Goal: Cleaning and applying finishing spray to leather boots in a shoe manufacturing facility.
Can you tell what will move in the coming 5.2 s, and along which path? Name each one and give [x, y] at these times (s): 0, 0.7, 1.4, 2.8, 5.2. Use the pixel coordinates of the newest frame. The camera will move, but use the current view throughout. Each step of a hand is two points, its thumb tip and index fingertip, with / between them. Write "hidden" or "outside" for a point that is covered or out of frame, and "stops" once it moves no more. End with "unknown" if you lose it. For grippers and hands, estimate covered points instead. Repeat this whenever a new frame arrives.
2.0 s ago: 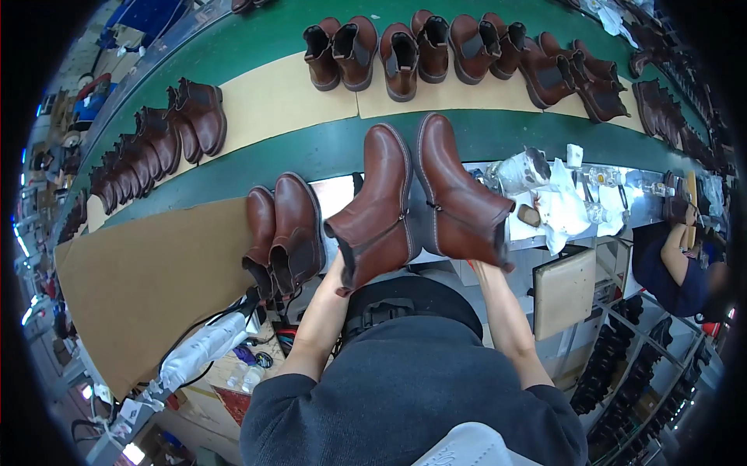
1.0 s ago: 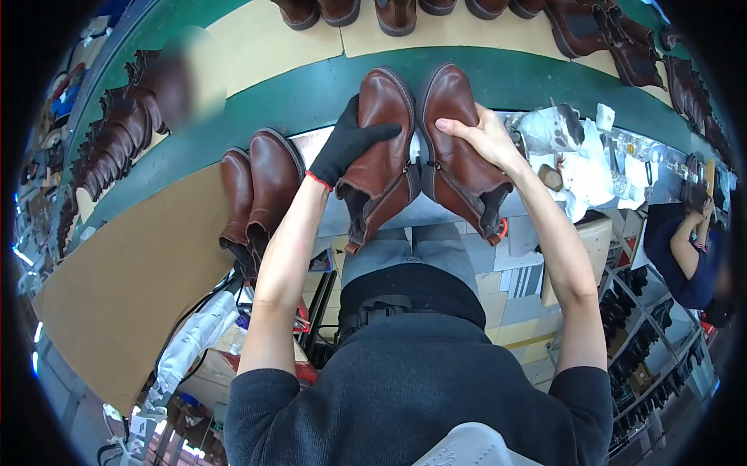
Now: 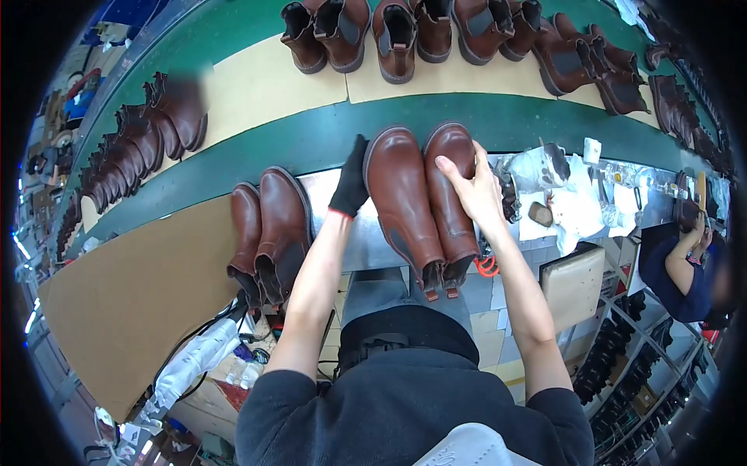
brown leather ankle boot: [404, 204] [387, 192] [408, 201] [383, 196] hidden
brown leather ankle boot: [453, 200] [441, 185] [453, 218] [438, 177] hidden
spray gun with wrapped cup: [528, 175] [525, 177] [488, 132] [496, 142] [549, 134]
left hand: [374, 149]/[386, 144] [369, 146]/[380, 142] [413, 158]/[424, 143] [376, 153]/[386, 147] unknown
right hand: [440, 162]/[476, 141] [489, 201]/[489, 199] [452, 225]/[464, 227] [447, 207]/[452, 225] [506, 175]/[506, 187]

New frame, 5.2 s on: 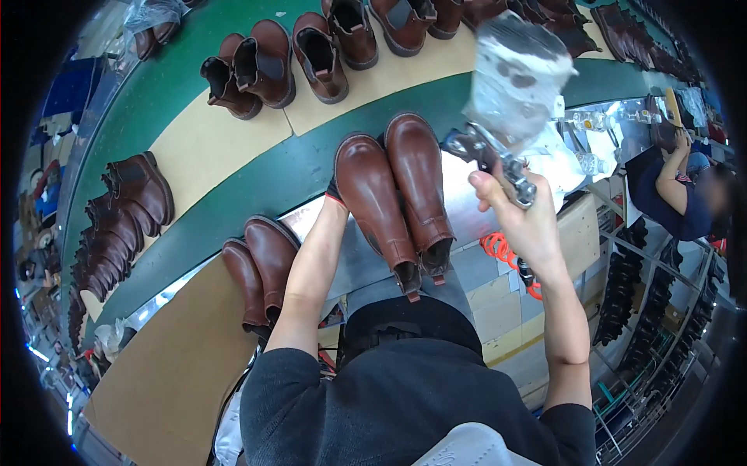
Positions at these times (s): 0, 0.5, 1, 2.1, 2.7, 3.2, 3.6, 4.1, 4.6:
brown leather ankle boot: hidden hidden [426, 191] [426, 184] [439, 186] [434, 186] [427, 203] [453, 245] [435, 186]
spray gun with wrapped cup: [508, 119] [508, 115] [479, 117] [502, 108] [464, 112] [504, 110] [440, 128] [404, 128] [451, 121]
right hand: [474, 176]/[478, 184] [487, 177]/[497, 198] [462, 188]/[477, 197] [476, 168]/[486, 182] [453, 194]/[465, 167] [482, 161]/[487, 176] [433, 202]/[449, 220] [399, 208]/[412, 176] [432, 196]/[446, 201]

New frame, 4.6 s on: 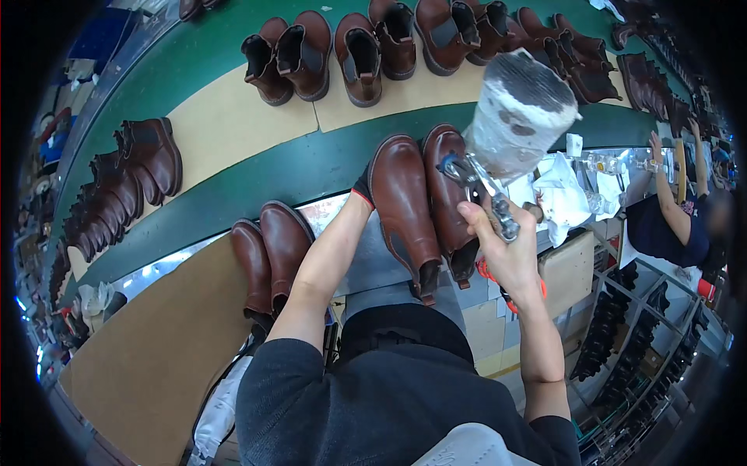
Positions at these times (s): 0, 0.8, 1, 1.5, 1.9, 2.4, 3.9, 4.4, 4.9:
brown leather ankle boot: [404, 210] [393, 215] [393, 225] [409, 216] [388, 203] [417, 223] [412, 182] stops
brown leather ankle boot: [451, 204] [432, 216] [437, 223] [451, 203] [435, 197] [449, 200] [453, 168] [450, 170] [463, 178]
spray gun with wrapped cup: [504, 146] [496, 167] [491, 158] [525, 176] [532, 185] [532, 185] [530, 275] [532, 284] [586, 260]
left hand: [402, 154]/[413, 145] [395, 169]/[407, 162] [394, 176]/[405, 170] [393, 160]/[402, 151] [374, 222]/[367, 209] [431, 263]/[430, 216] [456, 220]/[415, 184] [389, 219]/[423, 180] [396, 214]/[427, 174]
right hand: [463, 212]/[473, 219] [448, 230]/[449, 216] [452, 225]/[452, 225] [500, 199]/[501, 200] [455, 215]/[455, 198] [473, 223]/[462, 206] [489, 312]/[490, 287] [486, 324]/[487, 297] [528, 286]/[530, 291]

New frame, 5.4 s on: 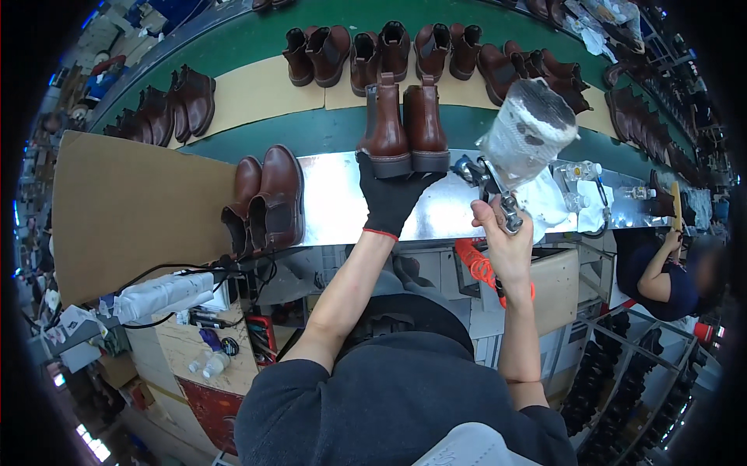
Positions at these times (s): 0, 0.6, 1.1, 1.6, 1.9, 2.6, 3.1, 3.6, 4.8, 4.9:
brown leather ankle boot: [384, 130] [375, 128] [366, 126] [368, 126] [369, 134] [359, 186] [360, 103] [384, 144] [378, 143] [377, 144]
brown leather ankle boot: [425, 128] [416, 126] [407, 125] [402, 128] [409, 135] [396, 203] [343, 165] [338, 153] [329, 151] [328, 149]
spray gun with wrapped cup: [514, 154] [430, 139] [513, 146] [451, 90] [467, 59] [453, 111] [453, 111] [472, 164] [456, 93] [467, 99]
left hand: [394, 151]/[393, 129] [349, 148]/[378, 137] [367, 140]/[379, 127] [358, 143]/[385, 126] [358, 153]/[386, 136] [328, 203]/[339, 197] [383, 177]/[382, 145] [352, 156]/[347, 140] [336, 146]/[341, 130] [339, 145]/[344, 129]
right hand: [475, 205]/[488, 228] [398, 218]/[401, 199] [467, 187]/[470, 200] [433, 164]/[436, 155] [427, 122]/[434, 130] [416, 197]/[425, 181] [369, 118]/[388, 112] [453, 210]/[466, 205] [415, 145]/[419, 147] [422, 150]/[427, 151]

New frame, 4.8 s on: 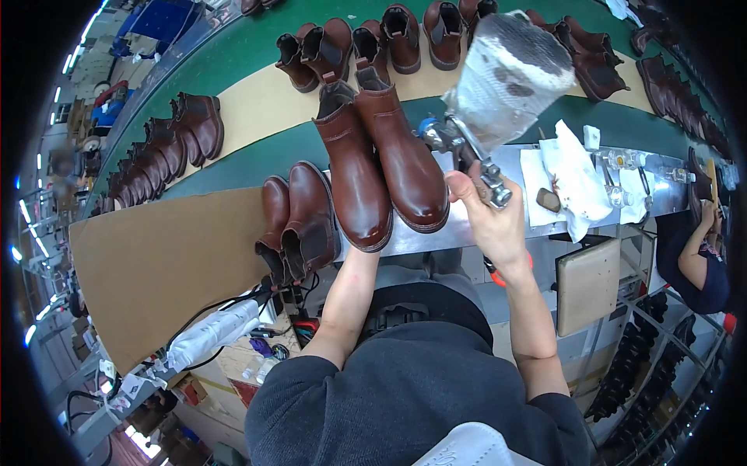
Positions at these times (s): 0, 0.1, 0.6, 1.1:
brown leather ankle boot: [404, 157] [403, 158] [403, 157] [386, 155]
spray gun with wrapped cup: [490, 111] [504, 117] [494, 111] [473, 107]
left hand: [359, 168]/[361, 145] [361, 167]/[365, 144] [372, 158]/[370, 137] [402, 155]/[395, 132]
right hand: [446, 181]/[451, 174] [455, 186]/[460, 178] [450, 179]/[455, 172] [443, 197]/[447, 180]

